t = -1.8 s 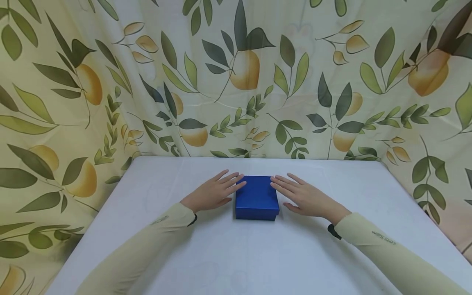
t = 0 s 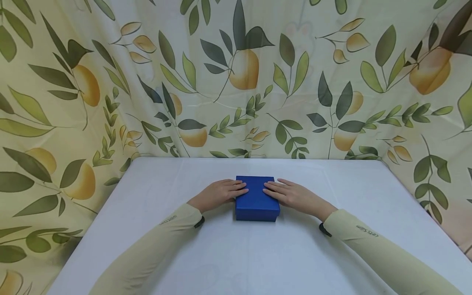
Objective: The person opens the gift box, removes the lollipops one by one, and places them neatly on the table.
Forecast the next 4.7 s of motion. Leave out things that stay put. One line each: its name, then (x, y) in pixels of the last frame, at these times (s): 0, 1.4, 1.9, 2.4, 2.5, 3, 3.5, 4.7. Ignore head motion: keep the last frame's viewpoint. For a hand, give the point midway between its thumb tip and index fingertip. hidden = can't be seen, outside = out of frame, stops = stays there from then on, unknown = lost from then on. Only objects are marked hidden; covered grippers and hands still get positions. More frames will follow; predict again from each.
blue gift box lid: (257, 194) (260, 181) (268, 160) (293, 150) (297, 151) (319, 169) (329, 182) (332, 199)
left hand: (250, 196) (248, 181) (253, 158) (276, 148) (281, 147) (304, 161) (314, 176) (319, 197)
right hand: (279, 197) (282, 186) (296, 161) (325, 146) (330, 146) (349, 164) (357, 178) (360, 195)

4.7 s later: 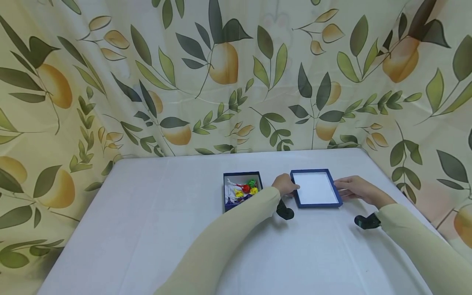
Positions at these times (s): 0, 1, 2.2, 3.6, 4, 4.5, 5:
left hand: (304, 188) (303, 179) (248, 165) (243, 180) (249, 186) (249, 192) (248, 196)
right hand: (342, 184) (343, 179) (301, 163) (270, 175) (268, 178) stops

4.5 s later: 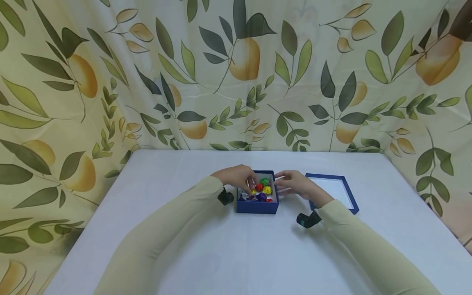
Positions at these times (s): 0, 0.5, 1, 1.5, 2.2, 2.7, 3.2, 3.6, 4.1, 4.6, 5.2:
purple lollipop: (261, 197) (261, 197) (261, 197) (261, 197) (262, 196) (264, 195) (266, 192) (264, 184) (261, 172) (244, 169) (212, 166)
left hand: (263, 191) (262, 196) (258, 198) (257, 197) (261, 192) (262, 196) (265, 196) (265, 189) (263, 179) (247, 177) (217, 175)

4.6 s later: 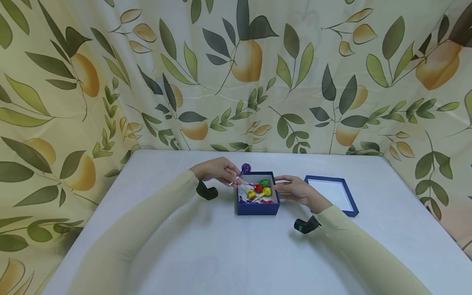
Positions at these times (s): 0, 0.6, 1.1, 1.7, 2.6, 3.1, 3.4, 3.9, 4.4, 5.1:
purple lollipop: (245, 170) (213, 166) (185, 168) (177, 172) (177, 178) stops
left hand: (248, 178) (218, 175) (193, 176) (185, 180) (184, 185) (182, 186) (180, 185) (196, 167) (237, 165) (259, 169)

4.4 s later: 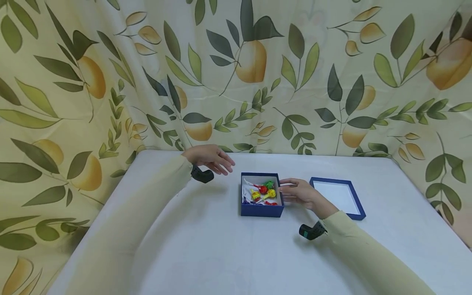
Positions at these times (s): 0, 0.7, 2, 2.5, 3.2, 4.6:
red lollipop: (263, 190) (263, 190) (263, 190) (264, 191) (265, 191) (272, 187)
left hand: (241, 166) (263, 171) (271, 185) (272, 188) (272, 193) (277, 192)

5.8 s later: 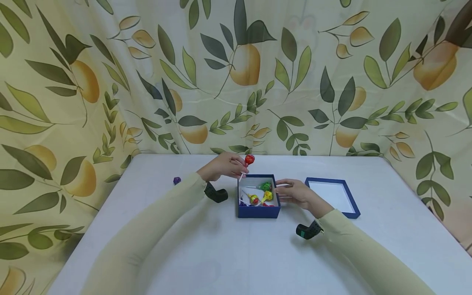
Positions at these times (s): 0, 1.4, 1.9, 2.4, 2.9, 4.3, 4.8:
red lollipop: (249, 161) (171, 169) (165, 177) (165, 181) (166, 182) stops
left hand: (255, 168) (179, 176) (173, 183) (173, 186) (173, 186) (171, 184) (180, 177)

